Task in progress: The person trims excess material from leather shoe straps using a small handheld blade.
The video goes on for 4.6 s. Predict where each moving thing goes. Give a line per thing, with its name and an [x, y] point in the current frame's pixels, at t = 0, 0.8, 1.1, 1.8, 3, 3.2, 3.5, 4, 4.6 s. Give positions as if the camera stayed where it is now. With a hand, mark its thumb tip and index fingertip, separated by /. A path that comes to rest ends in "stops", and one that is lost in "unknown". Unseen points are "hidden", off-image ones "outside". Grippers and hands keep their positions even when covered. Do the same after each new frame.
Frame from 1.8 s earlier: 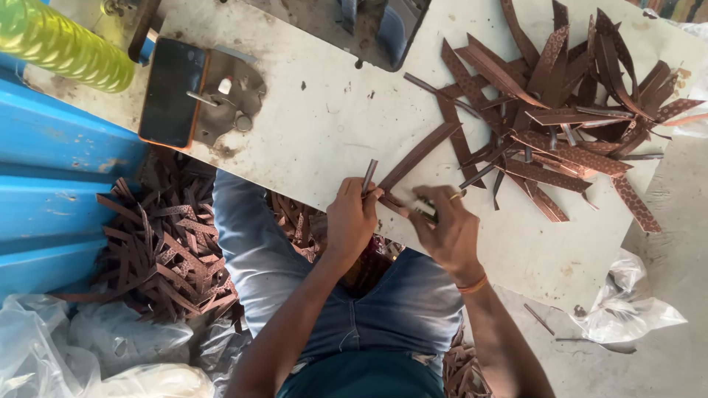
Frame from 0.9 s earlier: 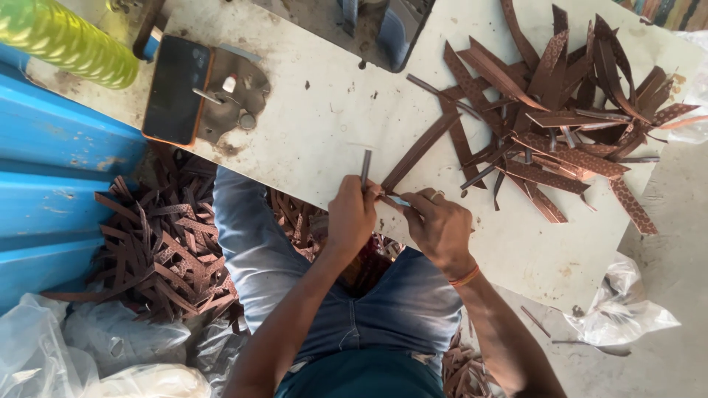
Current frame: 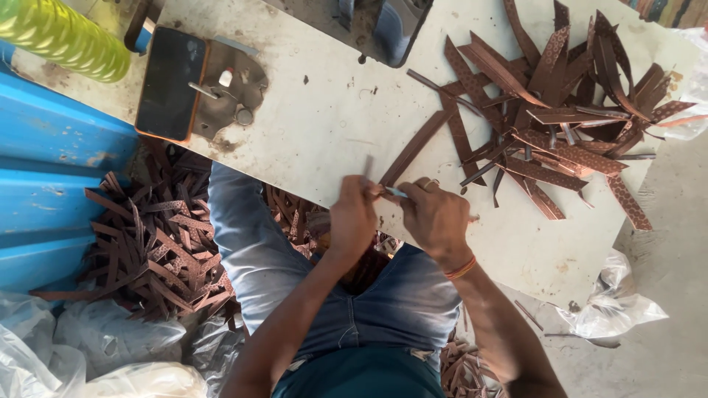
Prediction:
small metal thread snips: [398, 193] [394, 198] [399, 200] [396, 201] [395, 195] [396, 199] [392, 199] [392, 203] [397, 214]
left hand: [372, 189]/[367, 185] [369, 190]/[367, 189] [386, 194]/[383, 189] [377, 201]/[370, 193] [367, 189]/[362, 191] [364, 188]/[360, 191] [367, 189]/[365, 190] [360, 187]/[357, 186] [357, 191]/[357, 184]
right hand: [402, 196]/[400, 189] [395, 202]/[398, 192] [395, 204]/[399, 193] [396, 207]/[403, 195] [396, 194]/[399, 195] [396, 204]/[398, 193] [389, 204]/[392, 194] [390, 209]/[396, 196] [384, 218]/[401, 198]

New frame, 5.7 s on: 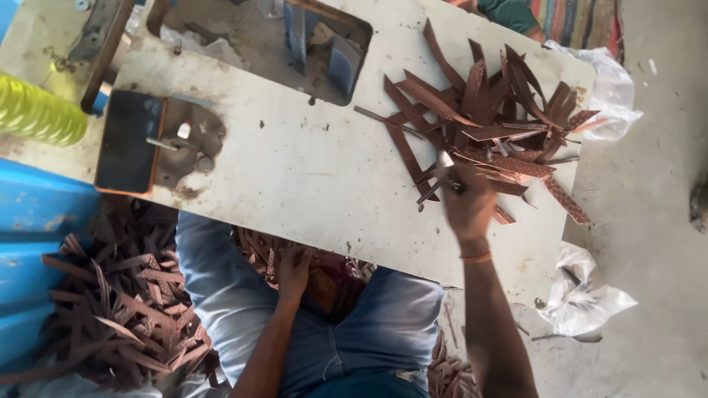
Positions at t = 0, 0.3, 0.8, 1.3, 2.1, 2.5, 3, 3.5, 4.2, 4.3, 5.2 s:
small metal thread snips: [448, 171] [399, 175] [379, 258] [404, 244] [395, 217] [396, 223] [393, 226] [376, 215] stops
brown V-shaped leather strap: [396, 130] [394, 139] [324, 208] [357, 214] [346, 208] [356, 202] stops
left hand: [309, 251]/[310, 250] [317, 268]/[317, 264] [338, 221]/[345, 207] [341, 205]/[339, 203] [343, 221]/[342, 210] [357, 216]/[354, 208] [353, 206]/[351, 204] [354, 209]/[352, 210] stops
right hand: [444, 169]/[454, 166] [404, 181]/[403, 158] [362, 254]/[356, 239] [395, 237]/[388, 227] [381, 218]/[393, 214] [375, 220]/[374, 209] [377, 223]/[387, 203] [377, 220]/[382, 209] stops

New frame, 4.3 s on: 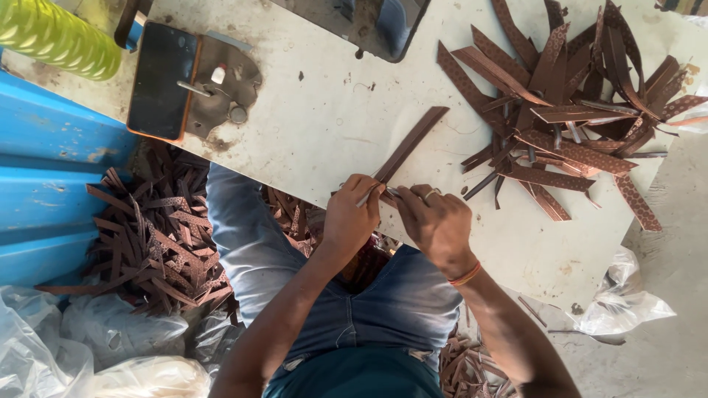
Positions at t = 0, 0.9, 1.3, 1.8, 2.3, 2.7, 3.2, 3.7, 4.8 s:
left hand: [381, 188]/[378, 189] [376, 189]/[374, 189] [386, 203]/[382, 195] [373, 187]/[375, 187] [373, 184]/[374, 187] [370, 183]/[374, 185] [367, 183]/[372, 185] [367, 184]/[372, 183] [374, 194]/[368, 193]

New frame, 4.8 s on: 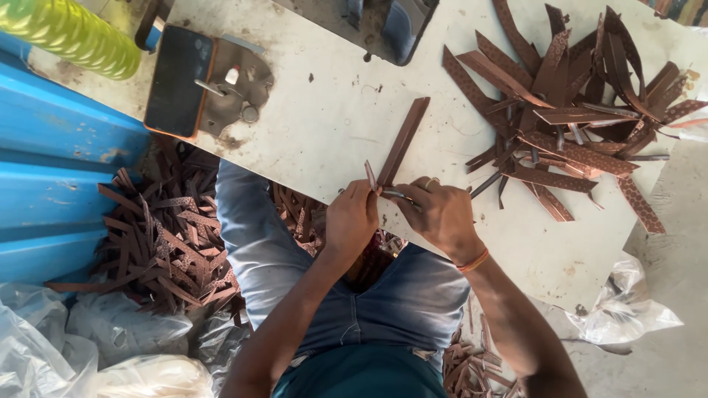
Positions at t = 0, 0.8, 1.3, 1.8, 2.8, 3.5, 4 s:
small metal thread snips: [395, 195] [397, 193] [394, 193] [394, 198] [397, 196] [421, 227] [467, 182]
brown V-shaped leather strap: [386, 179] [391, 183] [388, 184] [387, 191] [389, 189] [405, 196] [197, 246]
left hand: [377, 190]/[372, 190] [373, 193]/[371, 187] [373, 197]/[373, 187] [368, 188]/[365, 186] [363, 184]/[360, 183] [313, 248]/[313, 253] [339, 223]/[344, 225]
right hand: [394, 199]/[396, 190] [397, 197]/[400, 187] [394, 196]/[397, 190] [394, 202]/[400, 192] [393, 195]/[400, 189] [404, 225]/[408, 205] [471, 181]/[461, 160]

